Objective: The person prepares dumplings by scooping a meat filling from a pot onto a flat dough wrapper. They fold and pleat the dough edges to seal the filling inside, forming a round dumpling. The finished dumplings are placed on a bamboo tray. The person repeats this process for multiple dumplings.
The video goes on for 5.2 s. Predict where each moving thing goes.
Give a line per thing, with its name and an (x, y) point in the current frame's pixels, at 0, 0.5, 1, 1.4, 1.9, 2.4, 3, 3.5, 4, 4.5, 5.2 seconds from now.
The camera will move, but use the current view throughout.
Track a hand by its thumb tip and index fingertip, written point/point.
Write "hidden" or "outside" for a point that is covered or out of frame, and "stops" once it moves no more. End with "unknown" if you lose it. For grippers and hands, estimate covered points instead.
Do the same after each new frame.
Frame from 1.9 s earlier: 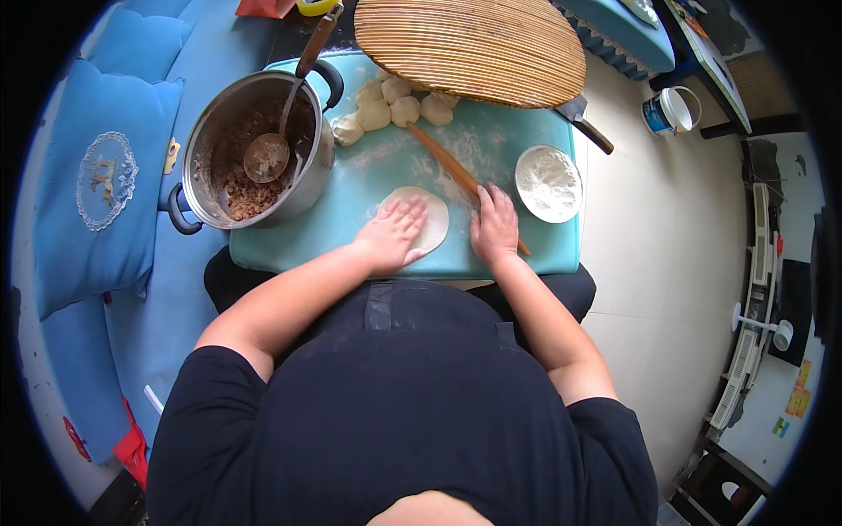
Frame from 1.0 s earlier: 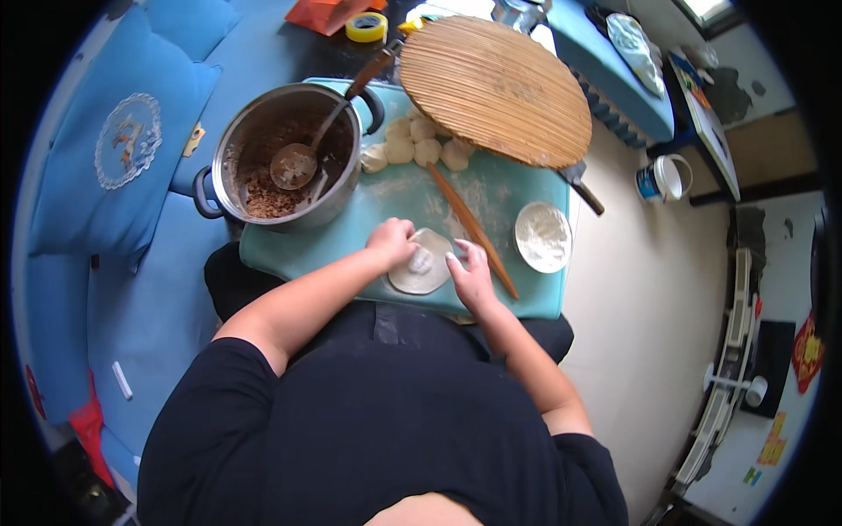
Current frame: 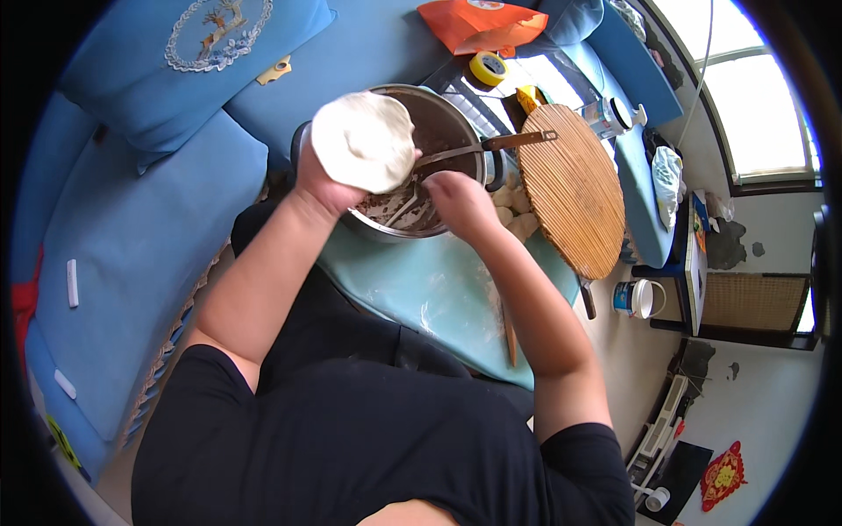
round dough wrapper: (363, 141) (344, 134) (344, 135) (345, 137) (339, 139) (336, 141) (336, 136) (385, 162) (375, 150) (342, 125) (339, 128)
small metal spoon: (404, 206) (416, 204) (428, 202) (437, 200) (408, 225) (401, 189) (393, 145) (406, 157) (439, 134) hidden hidden
left hand: (348, 106)/(385, 98) (317, 104)/(357, 91) (317, 103)/(364, 90) (312, 107)/(366, 98) (309, 112)/(349, 104) (304, 108)/(347, 98) (308, 112)/(350, 103) (347, 134)/(394, 126) (346, 122)/(381, 112) (312, 106)/(345, 95) (306, 109)/(341, 98)
right hand: (431, 186)/(430, 184) (426, 216)/(435, 214) (455, 187)/(454, 188) (449, 207)/(457, 203) (417, 233)/(428, 228) (366, 227)/(371, 230) (395, 155)/(400, 162) (426, 171)/(436, 173) (446, 157)/(451, 160) (405, 225)/(406, 230) (353, 165)/(350, 176)

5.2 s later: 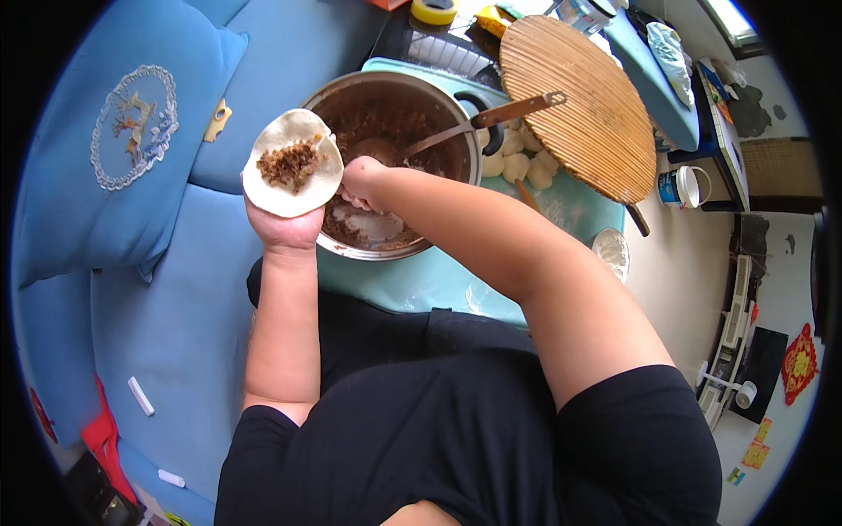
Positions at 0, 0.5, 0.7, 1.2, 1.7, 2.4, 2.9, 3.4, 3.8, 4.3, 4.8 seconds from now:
round dough wrapper: (292, 163) (335, 165) (354, 167) (346, 162) (300, 154) (298, 156) (297, 155) (300, 155) (309, 155) (320, 155) (329, 153)
small metal spoon: hidden (385, 117) (373, 152) (399, 103) hidden hidden hidden hidden (370, 129) (320, 130) (347, 124)
wooden-handled metal ladle: (455, 130) (455, 130) (455, 130) (455, 130) (466, 137) (345, 196) stops
left hand: (249, 165)/(277, 133) (285, 158)/(322, 127) (301, 156)/(342, 123) (298, 149)/(328, 118) (265, 148)/(288, 115) (264, 150)/(293, 116) (262, 150)/(292, 118) (265, 147)/(292, 116) (263, 150)/(292, 115) (278, 147)/(301, 112) (281, 143)/(318, 107)
right hand: (335, 179)/(337, 192) (397, 126)/(405, 149) (399, 159)/(403, 159) (410, 118)/(419, 119) (429, 164)/(426, 163) (370, 180)/(371, 182) (385, 225)/(398, 224) (411, 224)/(422, 225) (392, 146)/(394, 166) (369, 164)/(356, 127) (386, 138)/(384, 119)

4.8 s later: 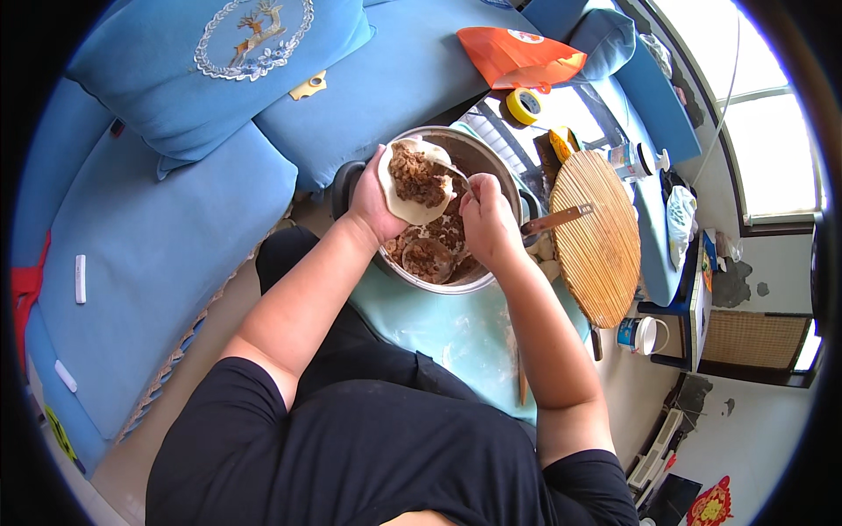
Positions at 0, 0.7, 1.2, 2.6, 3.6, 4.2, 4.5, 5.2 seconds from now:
round dough wrapper: (417, 180) (419, 182) (417, 182) (407, 186) (400, 181) (409, 185) (405, 184) (400, 167)
small metal spoon: (445, 168) (436, 162) (440, 161) (414, 253) (414, 253) (414, 253) (414, 253) (400, 263)
right hand: (468, 197)/(472, 181) (455, 173)/(466, 178) (453, 171)/(469, 175) (418, 178)/(422, 140) (396, 185)/(395, 163) (420, 207)/(424, 154) (407, 204)/(411, 165) (406, 244)/(418, 256)

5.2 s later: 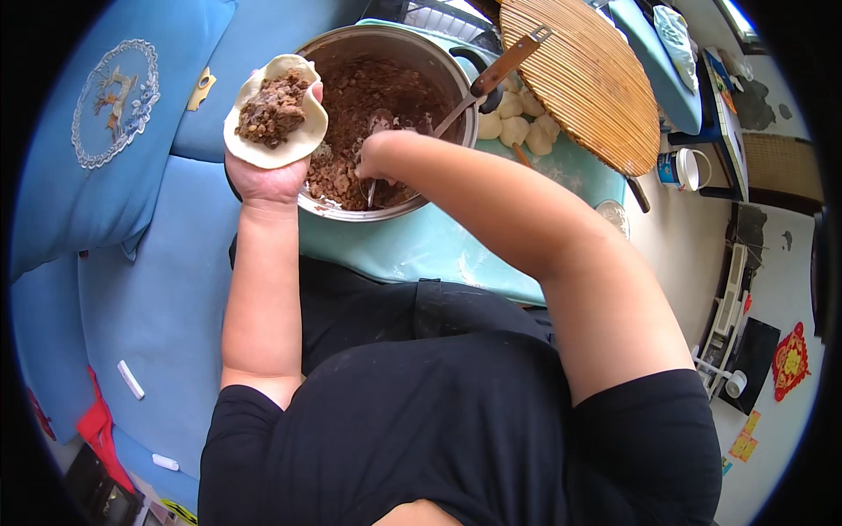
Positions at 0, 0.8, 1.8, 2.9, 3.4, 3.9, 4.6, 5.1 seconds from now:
round dough wrapper: (276, 112) (276, 112) (284, 113) (324, 117) (335, 144) (344, 140) (337, 135) (340, 142)
small metal spoon: (371, 192) hidden (372, 75) hidden (392, 188) stops
left hand: (246, 93)/(271, 66) (243, 98)/(266, 69) (241, 104)/(269, 69) (280, 90)/(320, 63) (298, 113)/(341, 88) (305, 112)/(340, 81) (285, 116)/(322, 75) unknown
right hand: (366, 171)/(386, 175) (388, 150)/(387, 148) (403, 91)/(411, 114) (376, 71)/(365, 47) (345, 76)/(348, 65) (344, 69)/(328, 75) (387, 112)/(367, 76) (378, 110)/(356, 83)

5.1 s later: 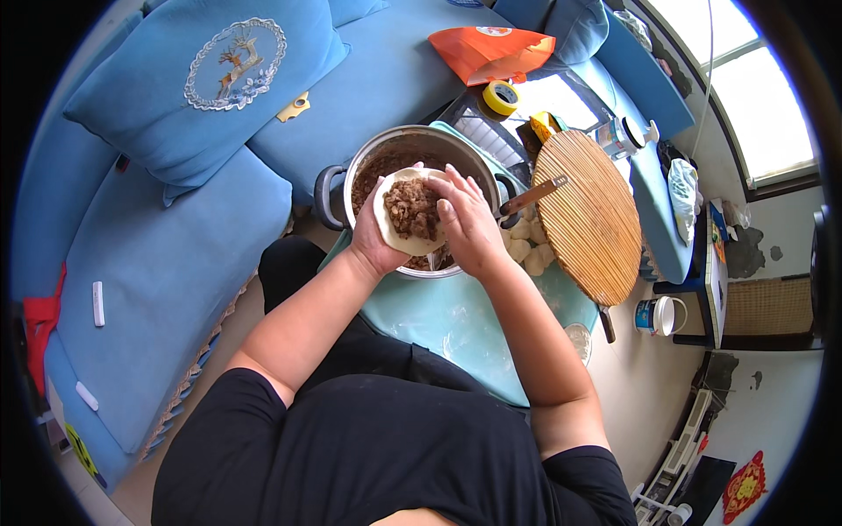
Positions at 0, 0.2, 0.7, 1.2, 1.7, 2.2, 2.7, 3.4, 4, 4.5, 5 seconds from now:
round dough wrapper: (410, 210) (415, 208) (410, 209) (413, 219) (403, 220) (400, 212) (398, 217) (422, 227) (459, 290) (469, 322) (475, 334)
right hand: (445, 201)/(437, 175) (450, 194)/(448, 170) (438, 222)/(430, 168) (418, 240)/(420, 174) (411, 214)/(410, 180) (400, 219)/(400, 187) (403, 213)/(402, 186) (474, 203)/(464, 210) (496, 280)/(496, 280) (502, 312)/(504, 307) (507, 329)/(504, 325)

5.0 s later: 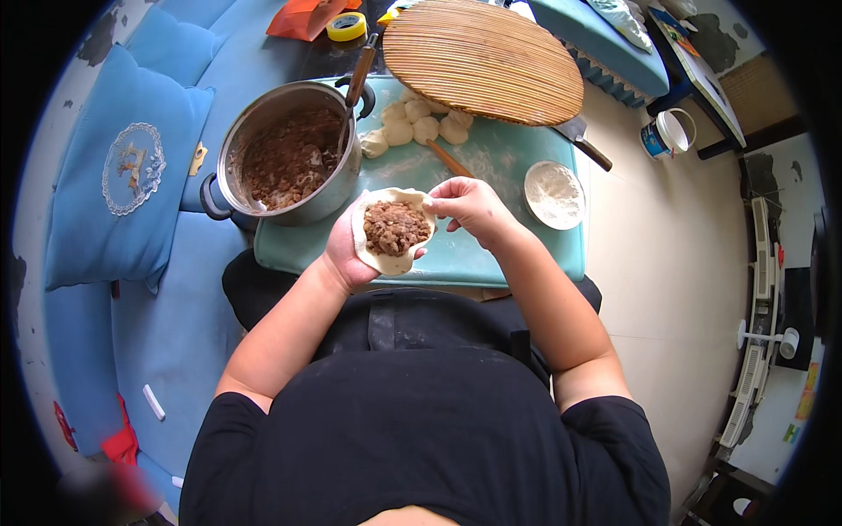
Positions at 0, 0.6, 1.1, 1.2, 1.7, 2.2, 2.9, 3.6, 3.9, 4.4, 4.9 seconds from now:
left hand: (373, 190)/(413, 190) (378, 184)/(417, 183) (383, 188)/(418, 189) (383, 189)/(418, 188) (376, 188)/(412, 186) (382, 192)/(419, 195) (382, 189)/(424, 201) (406, 209)/(414, 196) (410, 215)/(421, 203) (400, 198)/(409, 189) (408, 206)/(424, 200)

